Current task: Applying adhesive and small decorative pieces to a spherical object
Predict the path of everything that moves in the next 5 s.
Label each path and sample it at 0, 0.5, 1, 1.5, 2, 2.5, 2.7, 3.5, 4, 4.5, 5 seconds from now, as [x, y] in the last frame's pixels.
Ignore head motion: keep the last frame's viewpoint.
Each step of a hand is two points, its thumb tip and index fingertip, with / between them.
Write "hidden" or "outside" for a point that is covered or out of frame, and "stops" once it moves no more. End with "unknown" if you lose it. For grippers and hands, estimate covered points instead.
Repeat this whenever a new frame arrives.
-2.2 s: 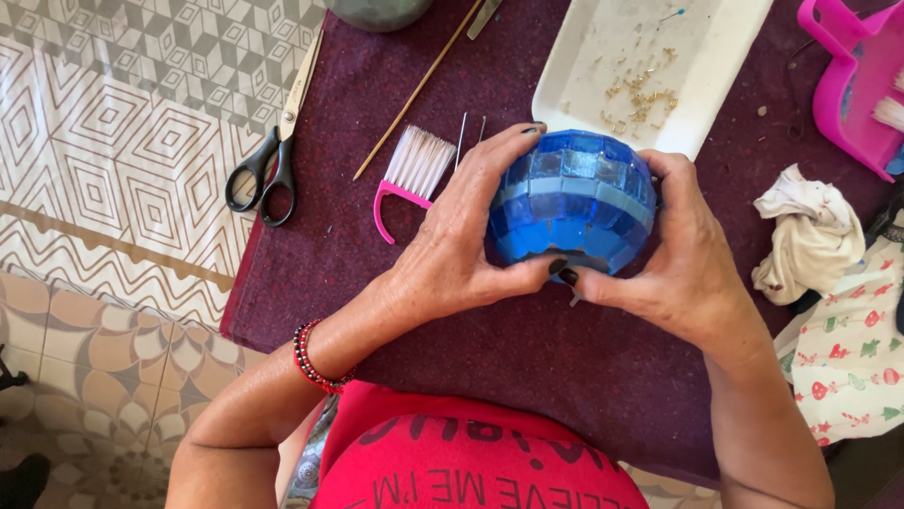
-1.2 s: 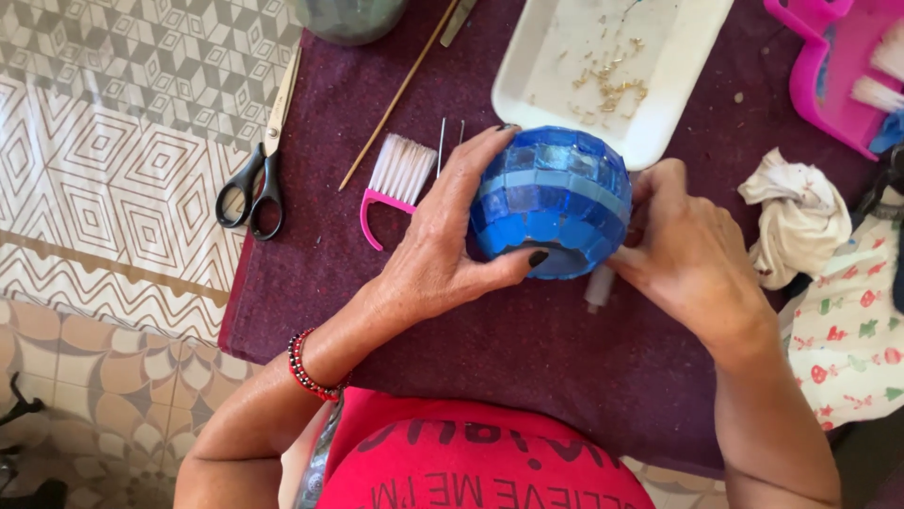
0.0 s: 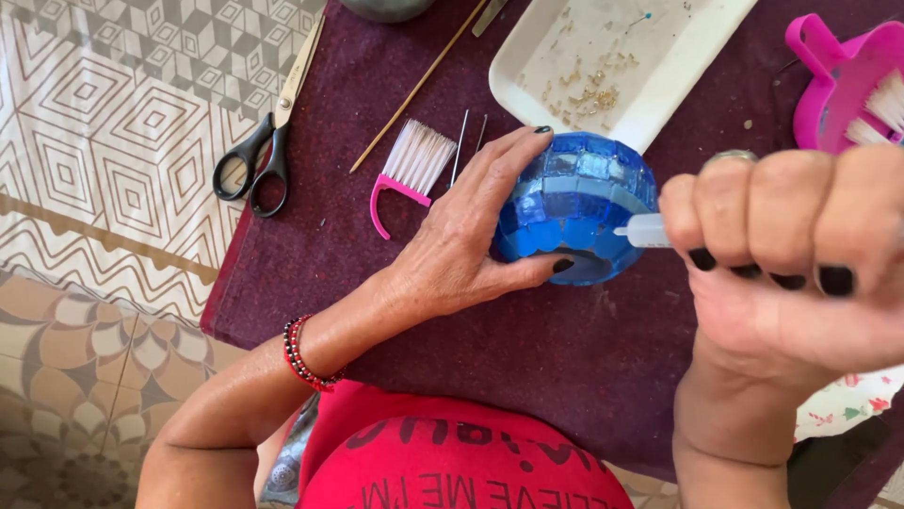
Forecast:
blue mosaic sphere: [575, 208] [575, 208] [576, 208] [577, 207] [580, 209] [587, 221] [590, 225] [590, 230] [588, 225] [588, 222] [581, 213]
clear plastic syringe: [763, 226] [769, 223] [762, 234] [764, 242] [822, 225] [804, 181] [711, 195] [674, 188] stops
left hand: [561, 257]/[545, 137] [562, 258]/[547, 138] [564, 257]/[547, 138] [565, 258]/[547, 137] [560, 256]/[549, 140] [561, 272]/[564, 154] [562, 277]/[570, 163] [565, 287]/[574, 173] [564, 284]/[572, 169] [561, 277]/[566, 162] [560, 263]/[558, 147]
right hand: [787, 258]/[837, 266] [673, 303]/[806, 266] [660, 305]/[783, 289] [670, 319]/[782, 307] outside/[900, 265] [748, 174]/[755, 150] [672, 202]/[694, 180] [582, 96]/[570, 81] [566, 90]/[558, 82] [582, 71]/[596, 71] [658, 249]/[652, 244]

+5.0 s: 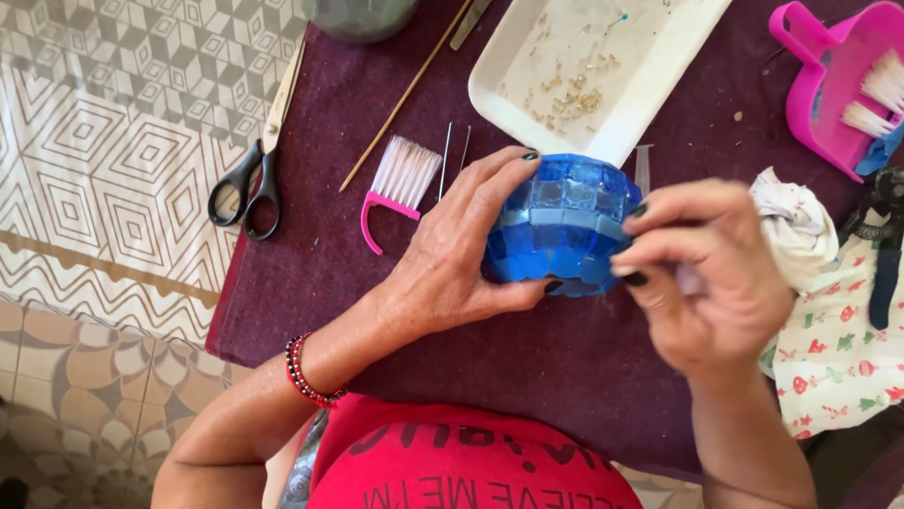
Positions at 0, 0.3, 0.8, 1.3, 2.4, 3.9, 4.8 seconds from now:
left hand: [546, 276]/[533, 165] [547, 279]/[534, 168] [546, 279]/[533, 167] [546, 275]/[535, 167] [546, 275]/[533, 168] [536, 268]/[498, 142] [533, 276]/[503, 155]
right hand: [634, 262]/[631, 256] [608, 275]/[604, 257] [588, 272]/[605, 257] [595, 290]/[597, 276] [584, 291]/[592, 270] [576, 310]/[740, 165] [562, 293]/[663, 143]

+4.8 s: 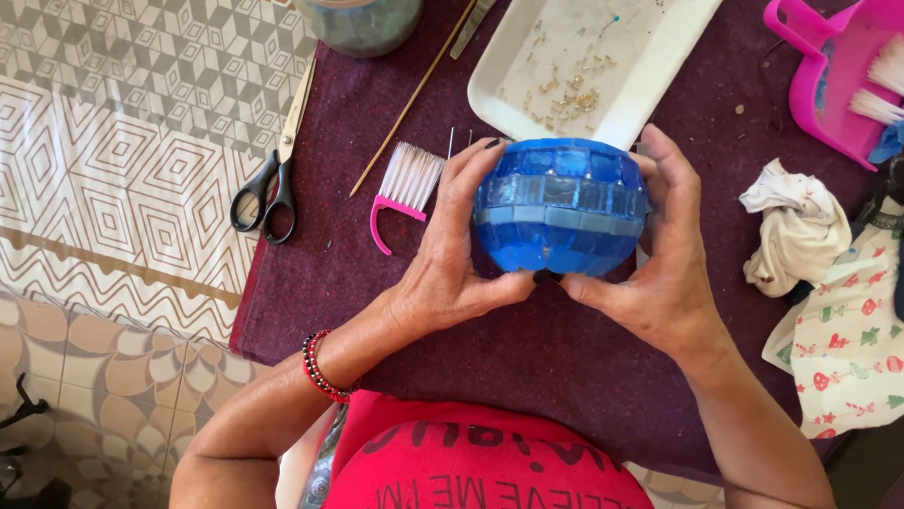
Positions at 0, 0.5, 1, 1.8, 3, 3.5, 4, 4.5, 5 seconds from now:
blue mosaic sphere: [561, 208] [553, 218] [554, 210] [563, 213] [551, 235] stops
clear plastic syringe: [644, 238] [644, 238] [644, 238] [644, 238] [718, 189] [710, 209] [673, 212] [675, 224] [676, 228]
left hand: [532, 269]/[497, 152] [544, 280]/[473, 162] [550, 289]/[452, 141] [550, 280]/[489, 142] [547, 285]/[514, 172] [552, 284]/[516, 163] stops
right hand: [561, 285]/[653, 136] [562, 285]/[647, 145] [559, 275]/[623, 155] [564, 275]/[629, 168] [726, 233]/[715, 181] [683, 300]/[798, 254] [654, 304]/[752, 261] [638, 312]/[734, 282] [634, 312]/[733, 297]

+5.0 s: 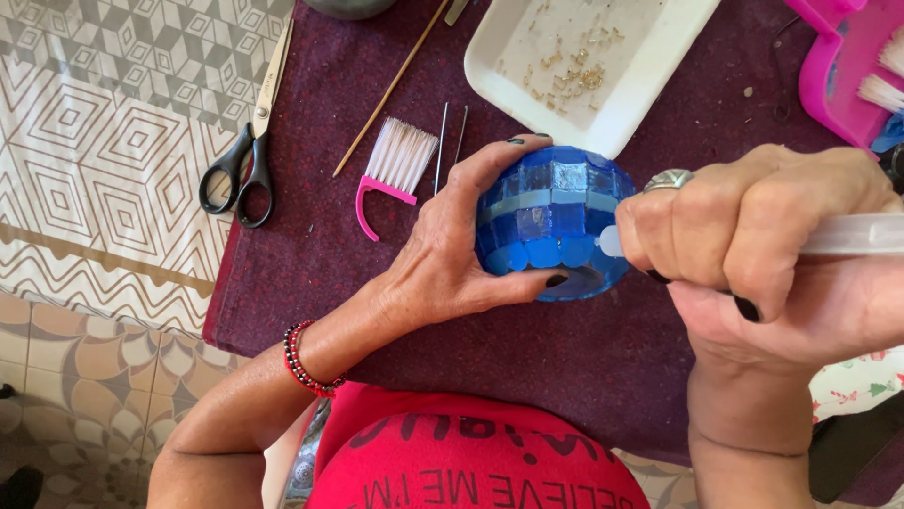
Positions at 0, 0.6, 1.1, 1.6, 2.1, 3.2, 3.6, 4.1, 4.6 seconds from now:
clear plastic syringe: [763, 238] [762, 245] [833, 223] [677, 217] [676, 149] [676, 149] [676, 149] hidden hidden
white foam tray: [590, 49] [590, 49] [590, 49] [590, 49] [604, 18] [606, 49] stops
left hand: [554, 277]/[519, 145] [553, 279]/[520, 143] [553, 278]/[519, 148] [552, 288]/[533, 161] stops
right hand: [652, 314]/[770, 302] [843, 265]/[766, 315] [831, 266]/outside [649, 192]/[674, 142] [645, 91]/[679, 28] [645, 80]/[622, 71] [661, 74]/[628, 65] [616, 79]/[619, 76] [627, 67]/[629, 75]

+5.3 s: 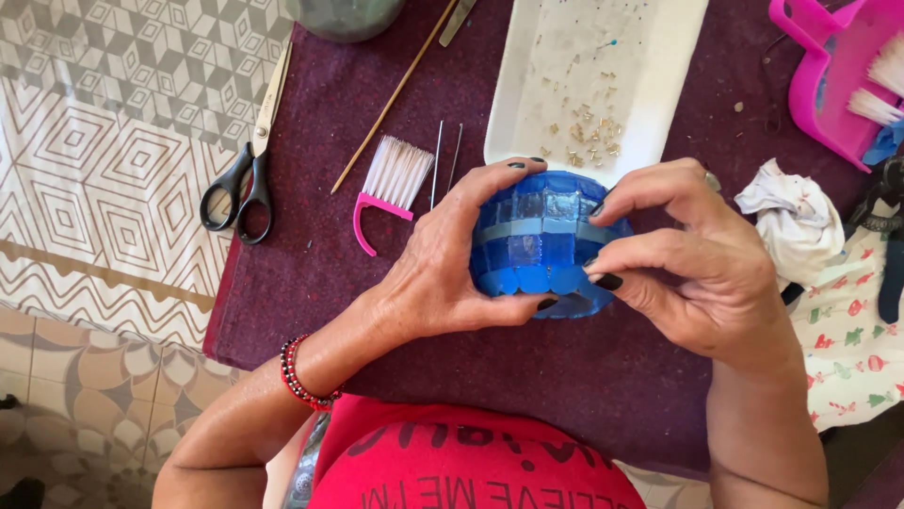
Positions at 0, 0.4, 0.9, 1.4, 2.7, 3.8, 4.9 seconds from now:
blue mosaic sphere: [549, 243] [550, 244] [549, 243] [549, 243] [550, 245] [553, 258] [568, 230]
left hand: [546, 298]/[521, 170] [545, 299]/[521, 173] [548, 295]/[521, 170] [546, 294]/[520, 173] [547, 295]/[528, 171] [544, 316]/[525, 187] [540, 300]/[511, 161]
right hand: [607, 278]/[591, 265] [608, 272]/[594, 264] [616, 319]/[602, 283] [612, 303]/[595, 280] [615, 318]/[594, 279] [566, 324]/[654, 171] [581, 310]/[664, 168]

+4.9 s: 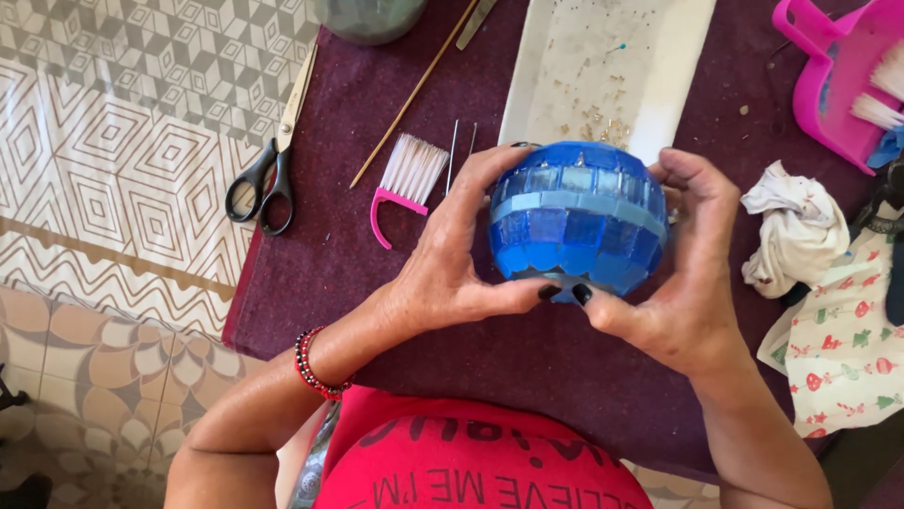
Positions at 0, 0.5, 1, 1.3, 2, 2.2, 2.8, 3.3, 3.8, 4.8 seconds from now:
blue mosaic sphere: [578, 221] [563, 225] [554, 235] [551, 236] stops
clear plastic syringe: hidden hidden hidden hidden [630, 246] [711, 260] [726, 236] [716, 226] [710, 235] [684, 278]
left hand: [550, 288]/[524, 155] [551, 279]/[517, 159] [556, 287]/[502, 152] [555, 288]/[507, 160] [550, 277]/[492, 149] [550, 277]/[507, 156] [556, 281]/[497, 151] stops
right hand: [590, 298]/[669, 163] [585, 301]/[657, 149] [582, 295]/[619, 160] [574, 300]/[612, 167] [609, 251]/[654, 230] [703, 261]/[737, 225] [790, 245]/[793, 287] [644, 310]/[755, 255] [632, 319]/[742, 270] [645, 323]/[701, 332]

